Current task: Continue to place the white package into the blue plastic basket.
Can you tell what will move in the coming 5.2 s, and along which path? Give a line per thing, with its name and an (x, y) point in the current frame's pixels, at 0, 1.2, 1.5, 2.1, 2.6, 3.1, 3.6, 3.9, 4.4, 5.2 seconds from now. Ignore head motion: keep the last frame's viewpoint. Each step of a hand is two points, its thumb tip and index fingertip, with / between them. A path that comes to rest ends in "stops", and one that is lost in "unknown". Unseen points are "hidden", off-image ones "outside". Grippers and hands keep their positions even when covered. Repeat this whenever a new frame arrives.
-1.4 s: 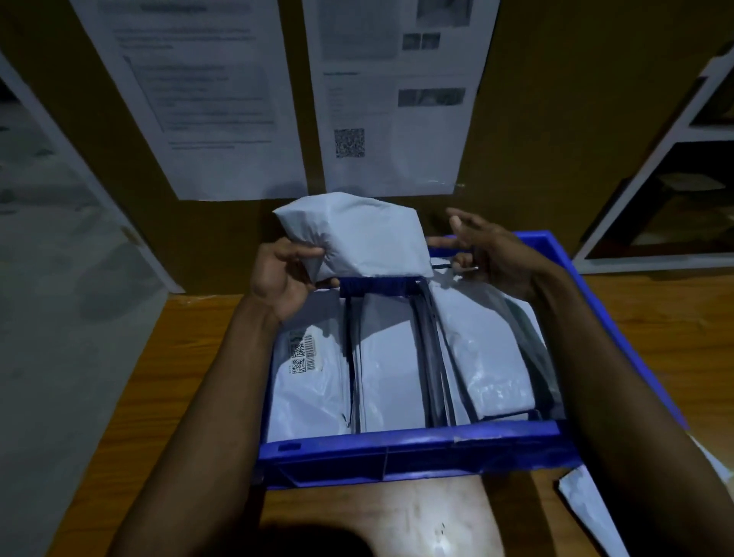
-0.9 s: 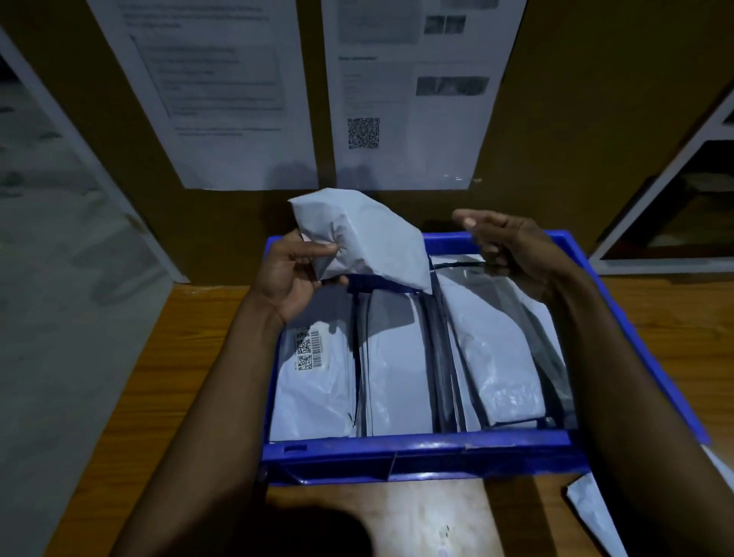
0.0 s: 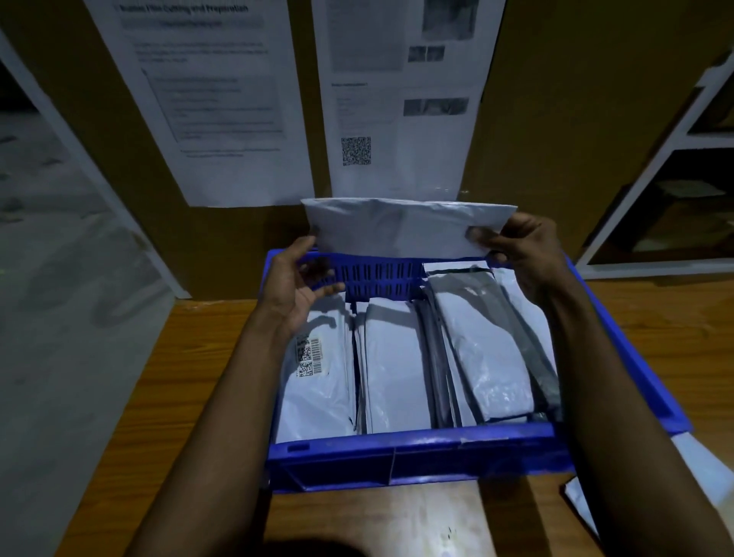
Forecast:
white plastic mailer with barcode label: (407, 227) (382, 249) (379, 215) (351, 310) (311, 362) (318, 367) stops
white plastic mailer with barcode label: (396, 364) (396, 364) (396, 364) (396, 364) (396, 364) (396, 364) (396, 364) (399, 362) (363, 287) (393, 228)
left hand: (316, 240)/(325, 244) (335, 244)/(319, 212) (367, 241)/(364, 241) (311, 259)/(308, 251) (325, 291)/(321, 286) (329, 312)/(325, 305) (357, 309)/(354, 303) (371, 308)/(358, 309) (343, 300)/(348, 286) (340, 236)/(341, 216)
right hand: (471, 235)/(470, 217) (418, 258)/(421, 253) (414, 237)/(414, 224) (382, 282)/(389, 293) (328, 344)/(338, 345) (360, 315)/(369, 292) (389, 330)/(358, 322) (383, 308)/(372, 301) (413, 227)/(421, 192) (462, 205)/(456, 199)

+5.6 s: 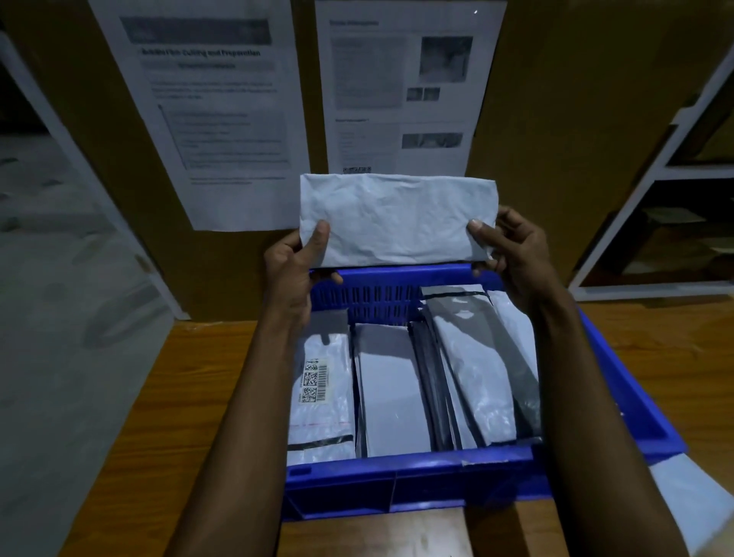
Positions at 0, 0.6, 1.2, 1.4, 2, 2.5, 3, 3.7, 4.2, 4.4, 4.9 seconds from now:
white plastic mailer with barcode label: (398, 221) (400, 219) (402, 231) (403, 225) (406, 252) (420, 300) (383, 273) (343, 352) (319, 379) stops
left hand: (327, 228)/(334, 236) (305, 241)/(303, 207) (324, 242)/(315, 222) (314, 248)/(313, 233) (337, 253)/(332, 246) (386, 270)/(396, 289) (377, 276)/(375, 264) (309, 275)/(305, 262) (327, 355)/(332, 314) (325, 337)/(334, 304) (323, 332)/(336, 306)
right hand: (472, 226)/(471, 212) (479, 223)/(501, 199) (497, 219)/(470, 208) (467, 252)/(463, 217) (477, 216)/(467, 221) (463, 216)/(460, 218) (410, 249)/(404, 252) (368, 321)/(367, 323) (348, 342)/(368, 350) (344, 362)/(354, 362) (367, 330)/(375, 336)

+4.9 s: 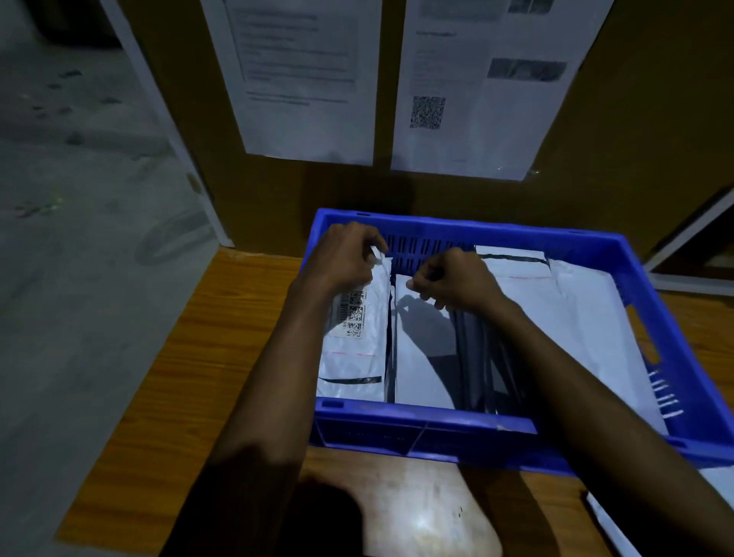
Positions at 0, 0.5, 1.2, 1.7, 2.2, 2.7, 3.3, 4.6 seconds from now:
white plastic mailer with barcode label: (425, 345) (425, 345) (443, 209) (420, 204) (409, 167) (486, 147) (486, 177) (462, 193)
left hand: (365, 276)/(382, 251) (390, 275)/(399, 256) (376, 167)/(420, 205) (387, 213)/(376, 185) (361, 194)/(351, 168) (360, 185)/(358, 175) (357, 214)/(389, 169) (356, 169)/(370, 176)
right hand: (410, 281)/(418, 288) (418, 322)/(387, 323) (447, 217)/(448, 219) (456, 198)/(449, 191) (470, 198)/(483, 171) (553, 173)/(563, 157) (577, 164)/(591, 143) (538, 189)/(553, 153)

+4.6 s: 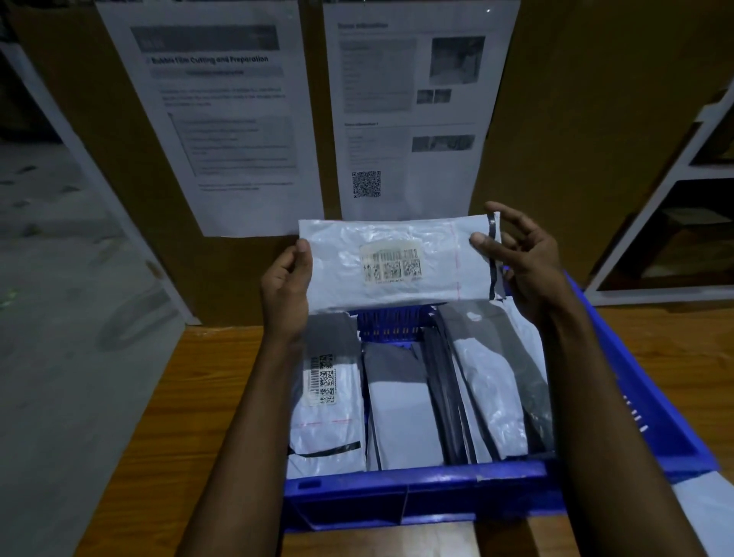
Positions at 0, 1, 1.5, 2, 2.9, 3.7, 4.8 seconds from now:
white plastic mailer with barcode label: (399, 263) (384, 277) (359, 346) (327, 390) stops
white plastic mailer with barcode label: (404, 405) (404, 405) (404, 405) (404, 405) (404, 405) (389, 309) (394, 241)
left hand: (308, 245)/(322, 249) (353, 274)/(349, 271) (320, 319)/(317, 318) (333, 339)/(327, 316) (370, 335)/(366, 320) (362, 321)/(369, 289) (305, 267)/(288, 212)
right hand: (473, 241)/(480, 208) (411, 274)/(407, 273) (377, 338)/(388, 345) (348, 385)/(366, 385) (392, 382)/(366, 369) (410, 265)/(411, 238) (473, 240)/(469, 228)

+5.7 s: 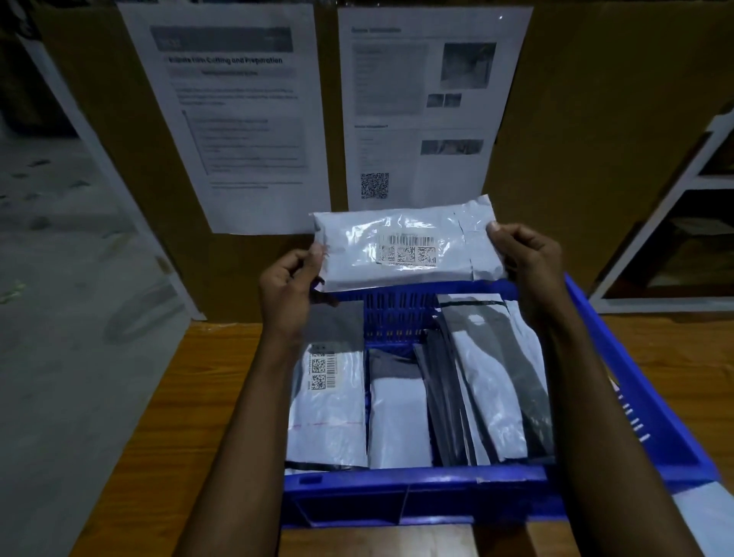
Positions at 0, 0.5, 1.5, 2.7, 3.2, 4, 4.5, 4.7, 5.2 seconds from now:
white plastic mailer with barcode label: (407, 246) (399, 256) (405, 274) (328, 380) (333, 390) stops
white plastic mailer with barcode label: (399, 409) (399, 409) (399, 409) (399, 409) (399, 409) (400, 342) (402, 254) (403, 253) (392, 262)
left hand: (320, 247)/(328, 261) (313, 251)/(320, 262) (350, 264)/(355, 267) (323, 289)/(320, 285) (365, 301)/(365, 297) (396, 305)/(386, 312) (356, 304)/(349, 272) (351, 296)/(344, 258) (330, 262)/(328, 255)
right hand: (488, 228)/(484, 241) (471, 233)/(461, 236) (427, 260)/(424, 262) (355, 353)/(370, 333) (382, 345)/(387, 336) (414, 306)/(404, 303) (455, 247)/(471, 210) (459, 236)/(459, 217) (455, 244)/(449, 251)

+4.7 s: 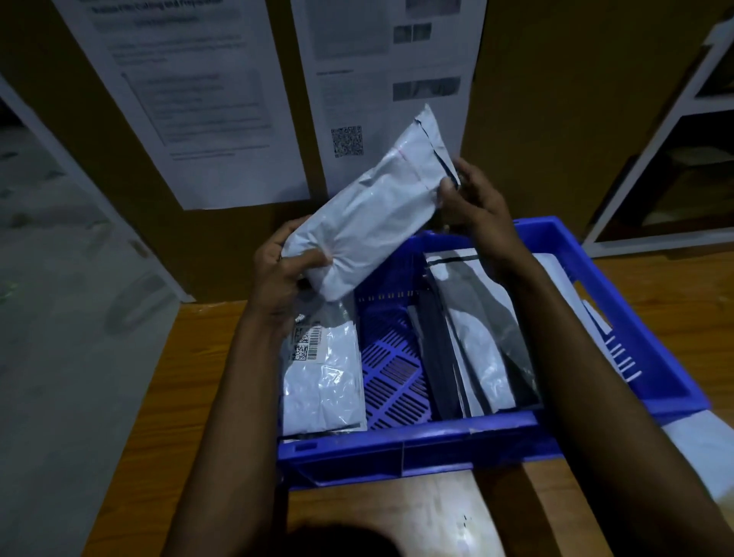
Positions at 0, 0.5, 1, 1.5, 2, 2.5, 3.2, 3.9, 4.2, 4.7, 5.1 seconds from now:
white plastic mailer with barcode label: (373, 207) (364, 218) (361, 220) (371, 224) (378, 193) (377, 207) (399, 222) (361, 260) (363, 267) (351, 283) (320, 336)
left hand: (332, 262)/(322, 223) (308, 228)/(306, 221) (301, 227)/(302, 222) (301, 229)/(280, 213) (314, 226)/(303, 203) (322, 224)/(319, 213) (372, 274)/(366, 257) (318, 223)/(317, 228) (299, 224)/(299, 238) (283, 225)/(287, 240) (311, 268)/(308, 249)
right hand: (441, 187)/(441, 166) (437, 197)/(432, 205) (468, 222)/(454, 165) (483, 207)/(457, 175) (475, 181)/(467, 177) (478, 177)/(473, 174) (437, 192)/(431, 193) (372, 261)/(364, 244) (373, 268)/(365, 253) (372, 277)/(362, 276) (347, 336)/(335, 335)

